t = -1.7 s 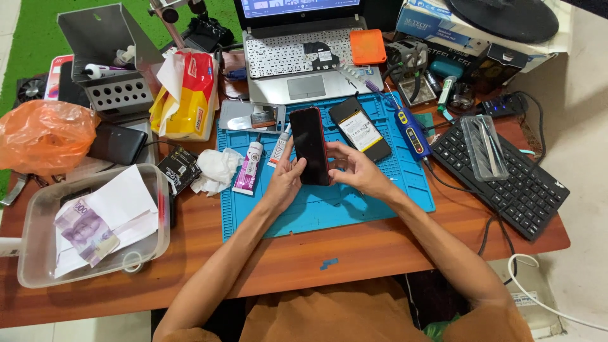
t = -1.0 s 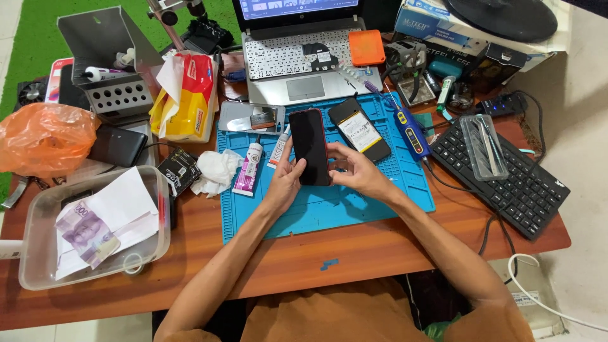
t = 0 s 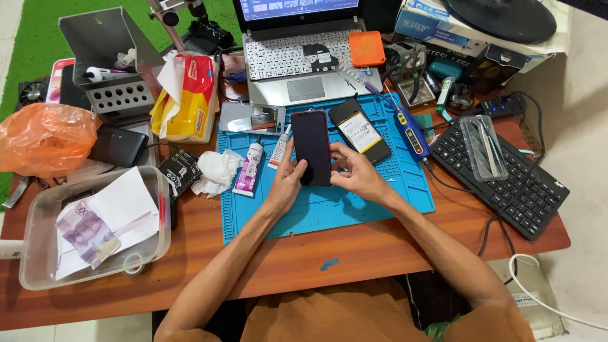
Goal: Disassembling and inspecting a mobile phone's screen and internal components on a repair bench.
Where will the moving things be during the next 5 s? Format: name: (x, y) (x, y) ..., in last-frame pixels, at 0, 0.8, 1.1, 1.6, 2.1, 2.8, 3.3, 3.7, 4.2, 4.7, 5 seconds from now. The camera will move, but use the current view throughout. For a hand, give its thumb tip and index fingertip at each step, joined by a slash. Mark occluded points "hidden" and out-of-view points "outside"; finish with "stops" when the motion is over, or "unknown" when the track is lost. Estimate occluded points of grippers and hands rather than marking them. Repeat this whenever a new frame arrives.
smartphone with black screen and red frame: (311, 148) (324, 157) (325, 159) (324, 160) (318, 156) (315, 157) (318, 160) (325, 168) (318, 142) (306, 145) (302, 147)
left hand: (305, 158)/(294, 131) (313, 163)/(308, 134) (314, 165)/(312, 135) (309, 167)/(312, 133) (329, 177)/(301, 132) (319, 177)/(300, 133) (320, 182)/(308, 137) (325, 189)/(315, 141) (309, 158)/(271, 120) (284, 150)/(276, 128) (278, 147)/(270, 122)
right hand: (332, 176)/(319, 148) (343, 152)/(340, 121) (352, 145)/(344, 121) (354, 141)/(348, 129) (345, 149)/(337, 141) (341, 154)/(330, 143) (343, 155)/(333, 147) (350, 169)/(326, 136) (358, 140)/(352, 116) (348, 142)/(344, 135) (343, 152)/(338, 145)

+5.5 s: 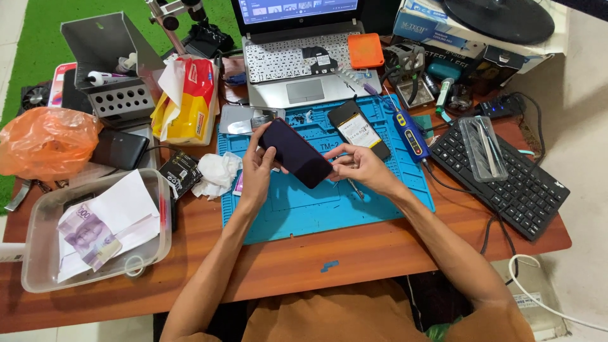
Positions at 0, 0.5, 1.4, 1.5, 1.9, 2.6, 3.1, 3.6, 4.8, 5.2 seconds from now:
right hand: (332, 170)/(323, 157) (327, 180)/(317, 170) (326, 178)/(314, 164) (329, 169)/(317, 156) (339, 151)/(335, 132) (341, 154)/(335, 147) (337, 165)/(331, 160) (334, 166)/(327, 160) (329, 173)/(317, 161) (329, 178)/(316, 158)

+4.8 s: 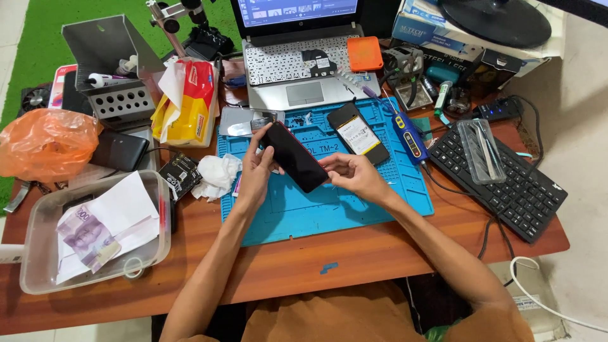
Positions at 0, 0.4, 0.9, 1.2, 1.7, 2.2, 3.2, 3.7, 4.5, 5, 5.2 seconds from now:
smartphone with black screen and red frame: (295, 157) (295, 152) (302, 155) (304, 157) (308, 160) (299, 159) (302, 162) (303, 163) (303, 164) (308, 158) (305, 156)
left hand: (270, 147)/(270, 125) (281, 152)/(268, 132) (312, 173)/(285, 132) (315, 175)/(287, 134) (319, 180)/(292, 137) (301, 173)/(307, 149) (279, 161)/(308, 156) (277, 163)/(311, 159) (275, 163)/(312, 159) (296, 167)/(297, 138) (304, 168)/(289, 131)
right hand: (328, 175)/(316, 163) (328, 180)/(315, 160) (324, 180)/(318, 170) (325, 179)/(321, 161) (325, 174)/(323, 166) (323, 171)/(312, 167) (344, 152)/(332, 154) (343, 153)/(333, 158) (342, 155)/(333, 159) (329, 158)/(321, 147) (314, 179)/(310, 151)

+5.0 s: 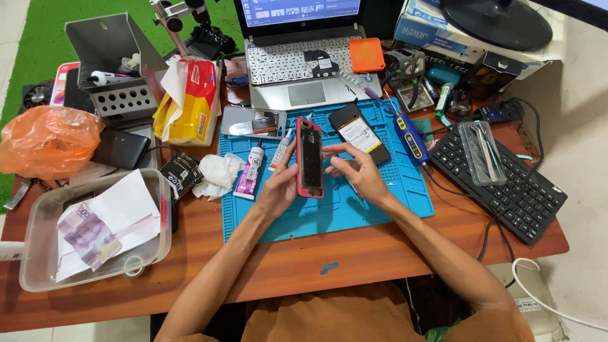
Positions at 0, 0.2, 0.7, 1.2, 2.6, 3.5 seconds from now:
left hand: (298, 167)/(298, 138) (306, 168)/(291, 131) (312, 170)/(289, 130) (311, 171)/(290, 130) (311, 170)/(291, 126) (310, 171)/(295, 129)
right hand: (331, 158)/(322, 148) (316, 179)/(312, 151) (313, 192)/(311, 150) (316, 191)/(311, 152) (321, 189)/(314, 152) (323, 187)/(313, 151)

